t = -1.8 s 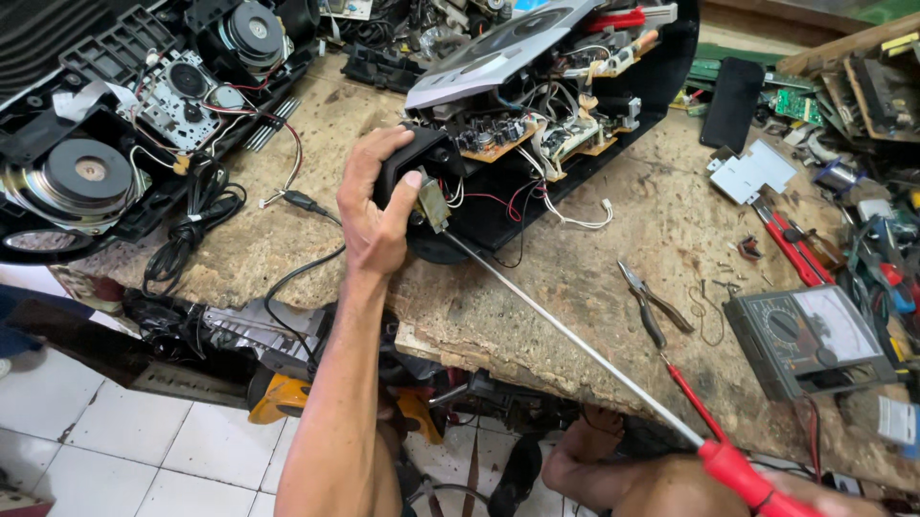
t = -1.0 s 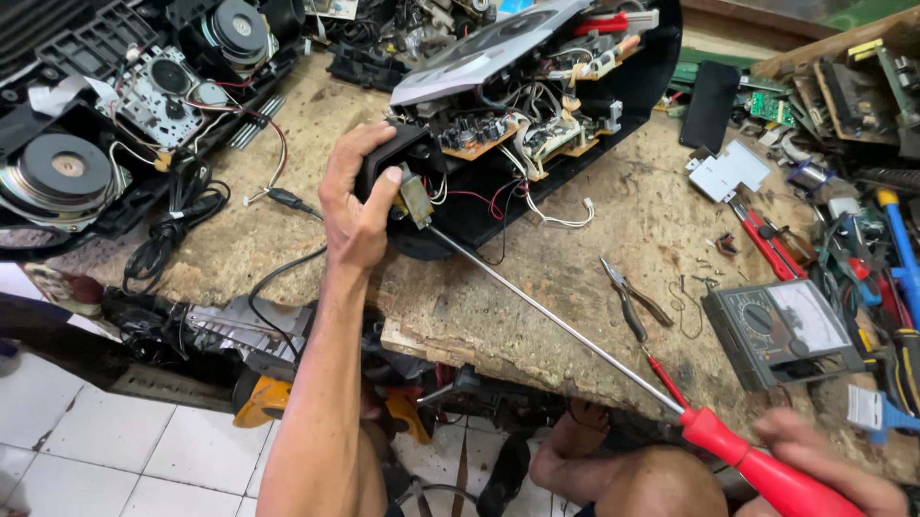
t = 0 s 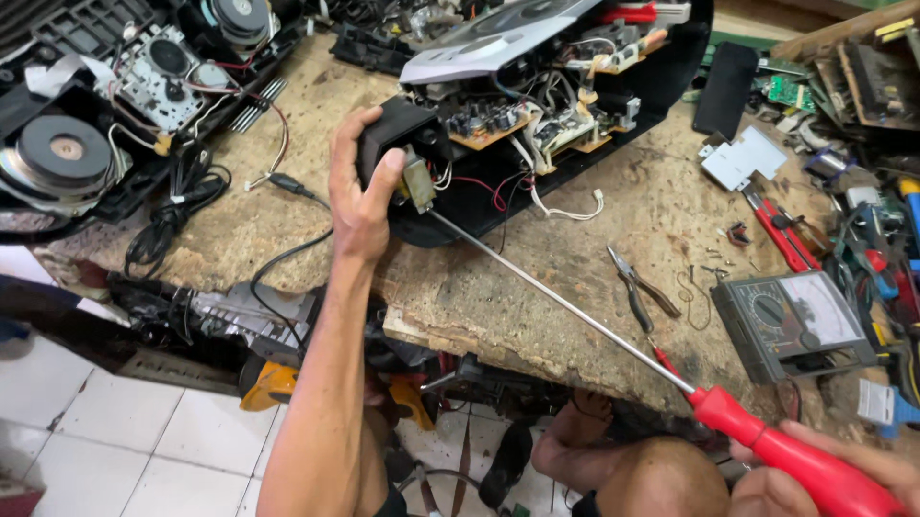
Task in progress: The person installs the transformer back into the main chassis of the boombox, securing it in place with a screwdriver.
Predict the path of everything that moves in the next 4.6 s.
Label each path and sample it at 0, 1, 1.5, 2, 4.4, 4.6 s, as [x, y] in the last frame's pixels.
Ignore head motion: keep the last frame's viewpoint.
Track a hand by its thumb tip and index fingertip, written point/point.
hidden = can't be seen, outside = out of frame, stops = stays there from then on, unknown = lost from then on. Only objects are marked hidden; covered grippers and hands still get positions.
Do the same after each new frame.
right hand: [822, 453]/[764, 439] [814, 481]/[797, 411] [797, 488]/[809, 412] [824, 473]/[812, 446] [811, 455]/[743, 417] [778, 498]/[816, 425]

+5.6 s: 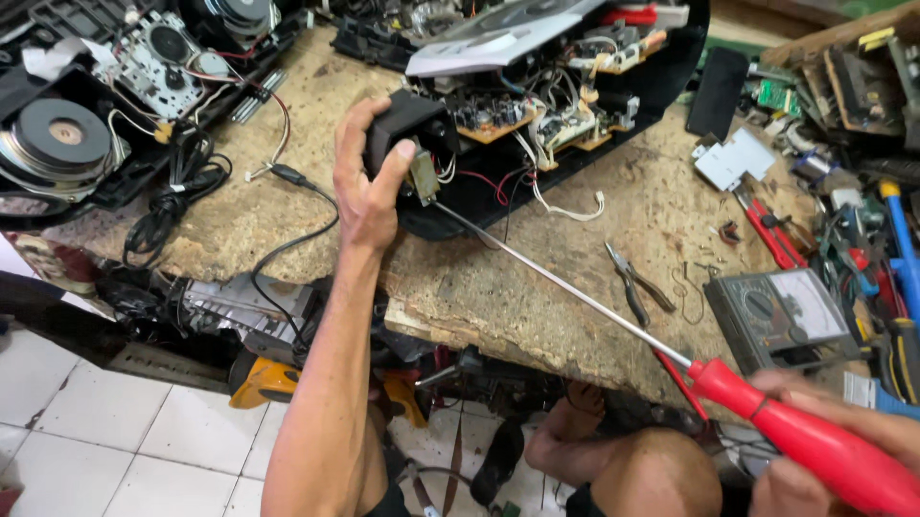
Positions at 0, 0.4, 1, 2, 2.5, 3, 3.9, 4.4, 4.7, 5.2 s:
long red-handled screwdriver: [676, 356] [680, 341] [673, 311] [676, 314] [669, 341] [674, 349] [707, 346] [700, 275] [689, 266] [685, 263]
left hand: [407, 148]/[389, 107] [404, 145]/[387, 103] [408, 151]/[393, 102] [405, 137]/[393, 92] [396, 133]/[388, 95] [389, 127]/[382, 93] stops
right hand: [805, 431]/[777, 403] [786, 448]/[821, 395] [758, 363]/[752, 325] [749, 391]/[779, 335] [763, 411]/[746, 365] [748, 455]/[721, 397] [792, 422]/[745, 354] [782, 345]/[757, 291] [765, 335]/[744, 279] [778, 346]/[734, 294]

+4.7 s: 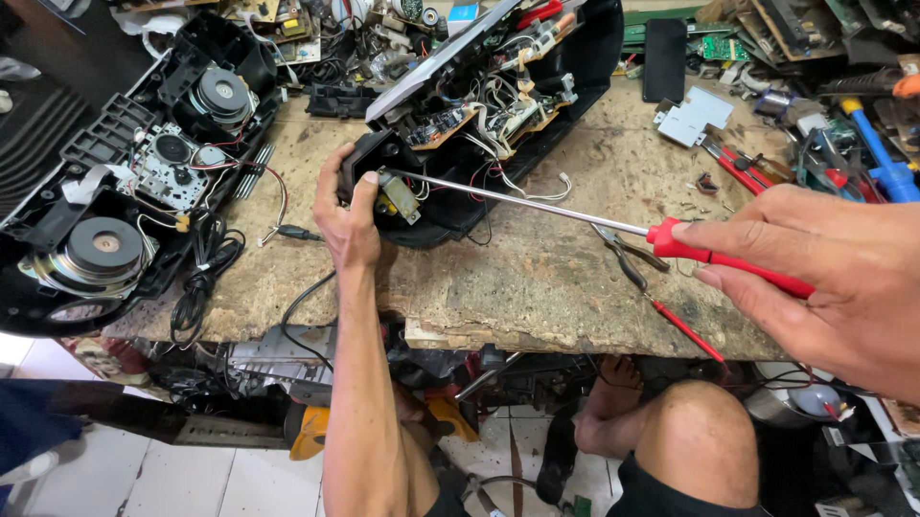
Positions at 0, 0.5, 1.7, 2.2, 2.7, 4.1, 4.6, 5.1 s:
long red-handled screwdriver: [630, 228] [624, 227] [638, 204] [647, 207] [642, 226] [651, 243] [659, 250] [667, 230]
black and silver boombox chassis: [477, 101] [479, 104] [485, 109] [491, 116] [492, 113] [488, 116] [486, 123] [491, 118]
left hand: [371, 178]/[354, 148] [372, 177]/[353, 148] [387, 186]/[363, 150] [388, 196]/[366, 149] [389, 204]/[372, 152] [393, 209]/[376, 156] stops
right hand: [707, 269]/[673, 227] [720, 276]/[668, 241] [737, 229]/[738, 186] [720, 232]/[721, 183] [745, 276]/[727, 214] [739, 287]/[719, 245] [734, 293]/[730, 240] [743, 302]/[751, 216]

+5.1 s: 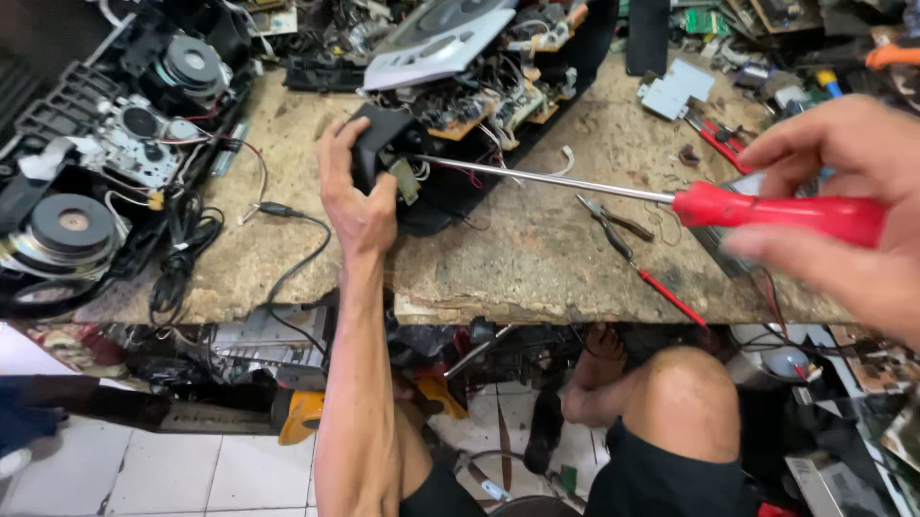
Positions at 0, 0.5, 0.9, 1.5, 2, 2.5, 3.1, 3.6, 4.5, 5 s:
long red-handled screwdriver: [654, 195] [657, 216] [690, 214] [715, 231] [774, 210] [667, 181] [638, 157] [647, 167] stops
black and silver boombox chassis: [477, 83] [470, 80] [486, 84] [484, 89] [508, 99] [461, 93] [454, 93] [462, 81] [456, 105] [467, 111]
left hand: [383, 185]/[365, 126] [387, 186]/[367, 127] [389, 185]/[373, 125] [380, 180]/[365, 121] [353, 177]/[348, 128] [299, 186]/[280, 136] [297, 198]/[285, 150] [305, 191]/[288, 143] [313, 192]/[299, 147] [322, 160]/[293, 117]
right hand: [731, 257]/[739, 172] [737, 273]/[699, 222] [744, 294]/[706, 235] [772, 282]/[720, 227] [773, 290]/[785, 256] [668, 241]/[670, 211] [625, 193]/[626, 169] [564, 142]/[565, 146] [600, 115]/[627, 67] [558, 190]/[557, 183]

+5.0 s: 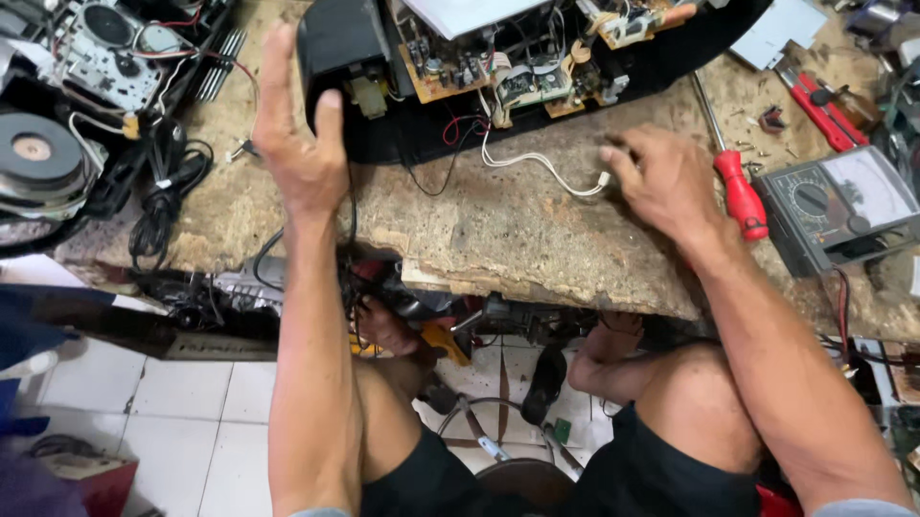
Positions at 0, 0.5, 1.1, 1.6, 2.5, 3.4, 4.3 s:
black and silver boombox chassis: [510, 40] [540, 25] [535, 22] [529, 6] [519, 61] stops
thin black wire: [436, 191] [436, 191] [436, 191] [416, 182] [451, 208] [440, 180] [486, 186]
left hand: [321, 92]/[282, 32] [360, 108]/[295, 59] [348, 107]/[290, 60] [341, 98]/[286, 55] [432, 181]/[436, 175] [405, 175]/[408, 164] [461, 146]/[463, 140]
right hand: [606, 150]/[606, 139] [605, 186]/[604, 174] [755, 12]/[781, 4] [456, 214]/[434, 194] [485, 233]/[470, 221] [708, 293]/[715, 274] [553, 243]/[554, 228]

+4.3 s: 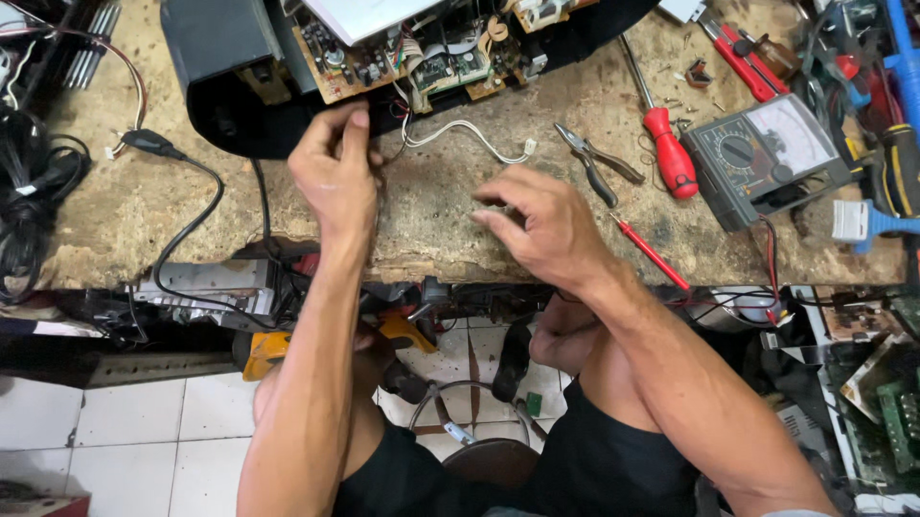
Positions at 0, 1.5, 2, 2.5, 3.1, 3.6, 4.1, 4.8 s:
thin black wire: [385, 158] [390, 135] [418, 112] [386, 117] [299, 114] [285, 129] [320, 131] hidden
left hand: [363, 116]/[366, 109] [384, 117]/[376, 103] [371, 117]/[365, 106] [369, 125]/[370, 106] [260, 140]/[268, 132] [241, 141]/[237, 126] [271, 139]/[254, 130] [318, 146]/[301, 126]
right hand: [474, 216]/[475, 200] [401, 176]/[398, 161] [449, 106]/[440, 105] [399, 121]/[391, 112] [430, 148]/[430, 138] [567, 156]/[584, 117] [676, 239]/[689, 217] [641, 179]/[662, 129]

